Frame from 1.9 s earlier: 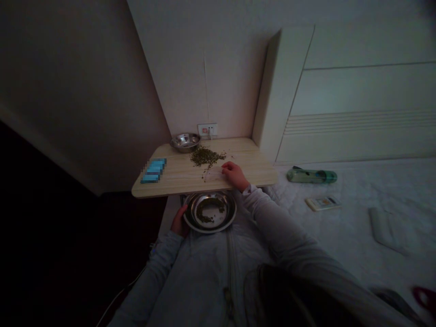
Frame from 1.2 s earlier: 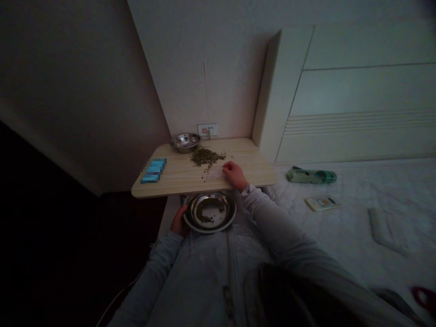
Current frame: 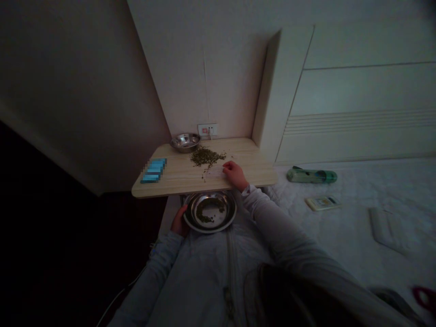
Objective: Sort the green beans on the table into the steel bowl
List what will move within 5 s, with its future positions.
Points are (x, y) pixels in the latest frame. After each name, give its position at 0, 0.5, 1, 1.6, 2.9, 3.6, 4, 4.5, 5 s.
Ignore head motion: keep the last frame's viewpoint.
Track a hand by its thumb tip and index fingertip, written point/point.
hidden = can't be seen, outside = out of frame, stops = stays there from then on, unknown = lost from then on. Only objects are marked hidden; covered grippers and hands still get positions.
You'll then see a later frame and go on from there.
translucent plastic scraper: (215, 172) (211, 174) (211, 175) (211, 176) (212, 180) (212, 179) (212, 179) (210, 178) (208, 178)
right hand: (225, 170)/(223, 168) (222, 172)/(221, 170) (222, 173)/(220, 171) (222, 174)/(220, 172) (221, 174)/(219, 174) (222, 174)/(219, 174) (222, 174)/(219, 174) (222, 174)/(218, 172) (218, 175)/(215, 173)

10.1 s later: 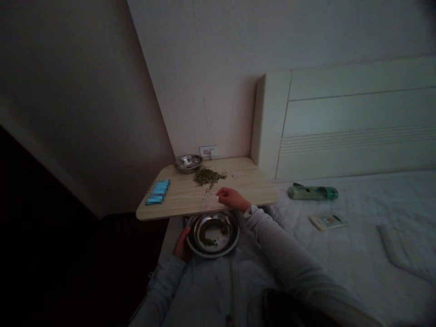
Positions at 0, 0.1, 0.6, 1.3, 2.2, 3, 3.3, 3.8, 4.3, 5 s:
translucent plastic scraper: (209, 202) (211, 199) (211, 195) (214, 193) (211, 195) (210, 196) (209, 196) (210, 196) (209, 196) (205, 199)

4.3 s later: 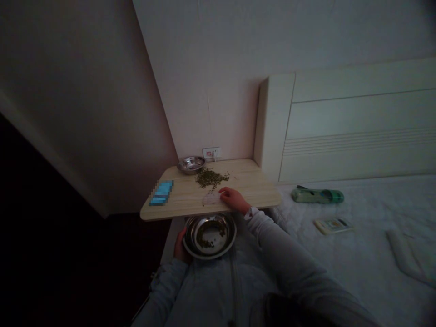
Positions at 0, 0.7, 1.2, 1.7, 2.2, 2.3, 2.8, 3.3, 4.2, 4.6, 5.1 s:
translucent plastic scraper: (211, 198) (208, 201) (208, 202) (208, 206) (209, 202) (209, 201) (226, 177) (222, 184) (213, 202) (219, 199) (221, 198)
right hand: (222, 197)/(219, 193) (220, 199)/(216, 195) (220, 201)/(216, 197) (219, 204)/(215, 200) (220, 202)/(216, 198) (221, 201)/(217, 196) (235, 185)/(235, 180) (229, 190)/(228, 184) (221, 205)/(217, 203) (226, 203)/(223, 201) (228, 202)/(225, 201)

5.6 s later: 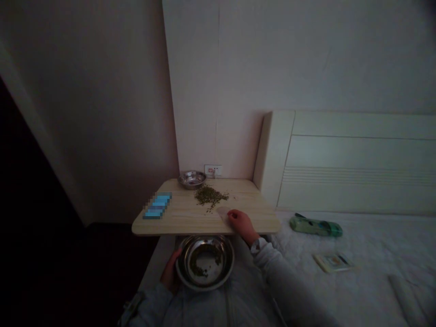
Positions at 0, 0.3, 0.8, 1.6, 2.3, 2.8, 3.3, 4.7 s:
translucent plastic scraper: (223, 213) (233, 203) (231, 205) (219, 206) (218, 206) (219, 207) (217, 207) (222, 212)
right hand: (231, 217)/(228, 215) (241, 208)/(237, 207) (242, 209)/(238, 207) (229, 208)/(223, 204) (230, 209)/(224, 206) (229, 209)/(223, 207) (229, 209)/(223, 207) (232, 211)/(229, 210)

